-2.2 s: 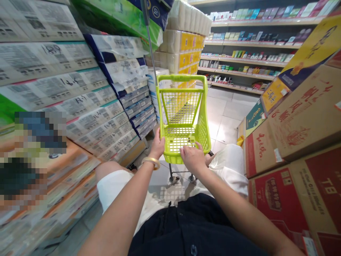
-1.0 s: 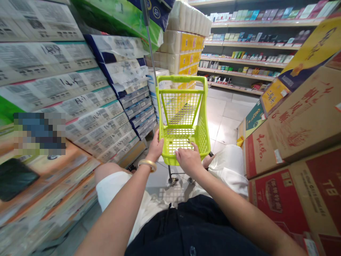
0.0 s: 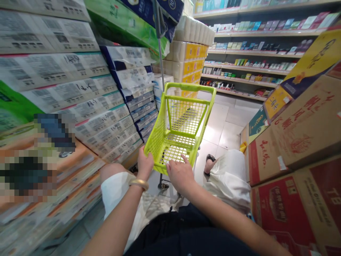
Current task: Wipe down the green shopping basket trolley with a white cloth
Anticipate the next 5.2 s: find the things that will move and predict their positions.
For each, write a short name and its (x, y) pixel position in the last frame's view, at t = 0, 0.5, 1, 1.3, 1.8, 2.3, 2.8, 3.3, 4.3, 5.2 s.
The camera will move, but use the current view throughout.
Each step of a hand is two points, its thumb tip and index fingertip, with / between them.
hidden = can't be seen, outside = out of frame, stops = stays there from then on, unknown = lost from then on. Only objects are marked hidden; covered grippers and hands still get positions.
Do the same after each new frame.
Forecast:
green shopping basket trolley: (180, 133) (182, 130) (185, 129) stops
white cloth: (168, 165) (157, 160) (163, 160) (180, 144) (168, 149) (166, 147) (184, 135) (164, 150) (181, 138) (179, 140)
left hand: (150, 154)/(148, 147) (154, 155)/(145, 146) (159, 152)/(149, 144) (156, 150)/(150, 142) (155, 149)/(151, 140) stops
right hand: (167, 165)/(169, 169) (157, 163)/(160, 165) (162, 163)/(164, 163) (178, 144)/(179, 147) (167, 149)/(169, 153) (165, 147)/(167, 150) (183, 134)/(184, 138) (163, 150)/(165, 152) (179, 138)/(180, 142) (177, 139)/(177, 143)

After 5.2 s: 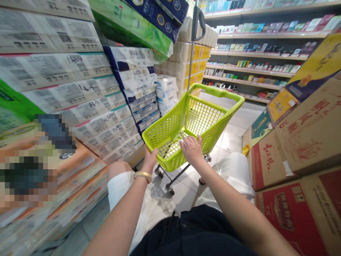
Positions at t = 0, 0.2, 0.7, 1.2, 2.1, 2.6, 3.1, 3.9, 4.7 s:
white cloth: (182, 143) (162, 158) (182, 142) (173, 151) (179, 146) (162, 160) (186, 142) (176, 147) (179, 145)
right hand: (180, 142)/(180, 145) (161, 159)/(163, 161) (181, 142)/(182, 146) (172, 151)/(174, 153) (178, 146)/(179, 150) (161, 159)/(164, 161) (184, 141)/(184, 145) (176, 147)/(176, 151) (178, 145)/(179, 149)

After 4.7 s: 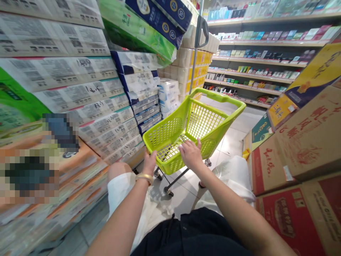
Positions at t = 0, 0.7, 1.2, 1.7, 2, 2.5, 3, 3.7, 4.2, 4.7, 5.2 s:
green shopping basket trolley: (189, 132) (184, 133) (180, 133) stops
white cloth: (181, 147) (187, 141) (169, 145) (194, 134) (179, 143) (197, 132) (173, 145) (188, 139) (191, 137) (184, 140) (203, 131)
left hand: (156, 151)/(152, 145) (148, 147)/(141, 143) (164, 150)/(165, 148) (161, 154)/(161, 155) (163, 155)/(162, 155) stops
right hand: (179, 147)/(180, 151) (186, 140)/(187, 144) (169, 145)/(170, 148) (193, 133)/(193, 136) (179, 141)/(178, 144) (196, 132)/(196, 135) (173, 144)/(174, 147) (186, 138)/(186, 141) (190, 137)/(190, 140) (183, 140)/(183, 143) (202, 130)/(201, 133)

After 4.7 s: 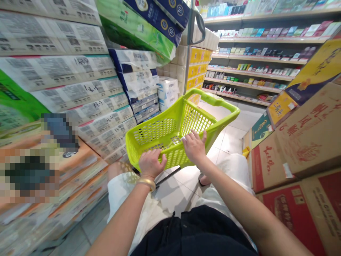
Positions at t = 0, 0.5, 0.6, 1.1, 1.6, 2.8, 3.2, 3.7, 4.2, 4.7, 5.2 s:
white cloth: (184, 139) (203, 129) (205, 127) (178, 142) (201, 129) (176, 142) (198, 132) (183, 139) (205, 128) (180, 141) (207, 127)
right hand: (183, 139)/(183, 141) (202, 129)/(201, 132) (205, 126)/(204, 129) (178, 142)/(177, 144) (200, 129)/(199, 132) (176, 143)/(176, 146) (197, 132)/(198, 135) (182, 139)/(182, 142) (203, 128)/(203, 131) (180, 141)/(179, 143) (206, 125)/(205, 129)

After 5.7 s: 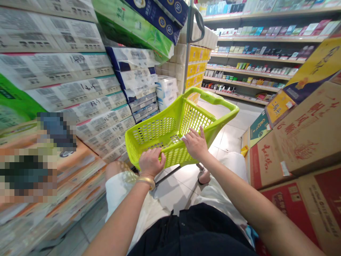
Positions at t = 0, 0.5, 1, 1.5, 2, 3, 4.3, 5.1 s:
white cloth: (184, 138) (200, 128) (207, 124) (218, 126) (193, 139) (183, 144) (206, 132) (205, 132)
right hand: (183, 138)/(183, 141) (198, 128)/(198, 131) (206, 124)/(205, 125) (216, 126)/(219, 125) (198, 139)/(193, 136) (186, 144)/(182, 143) (209, 133)/(205, 130) (209, 134)/(206, 131)

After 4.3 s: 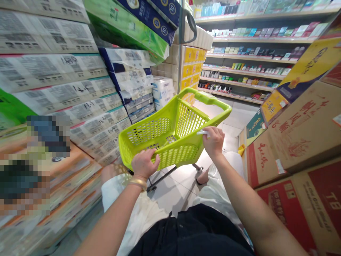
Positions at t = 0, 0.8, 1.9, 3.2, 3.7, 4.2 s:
green shopping basket trolley: (172, 133) (172, 133) (173, 133) (175, 132) (181, 136) (181, 134)
white cloth: (202, 132) (202, 133) (185, 143) (221, 119) (225, 127) (220, 128)
left hand: (157, 155)/(156, 152) (157, 155)/(157, 152) (157, 155)/(156, 152) (161, 155)/(160, 153) (153, 150)/(155, 150) (145, 142)/(147, 138)
right hand: (206, 134)/(202, 131) (206, 134)/(202, 131) (189, 144)/(185, 142) (223, 118)/(218, 119) (228, 126)/(224, 127) (222, 127)/(218, 128)

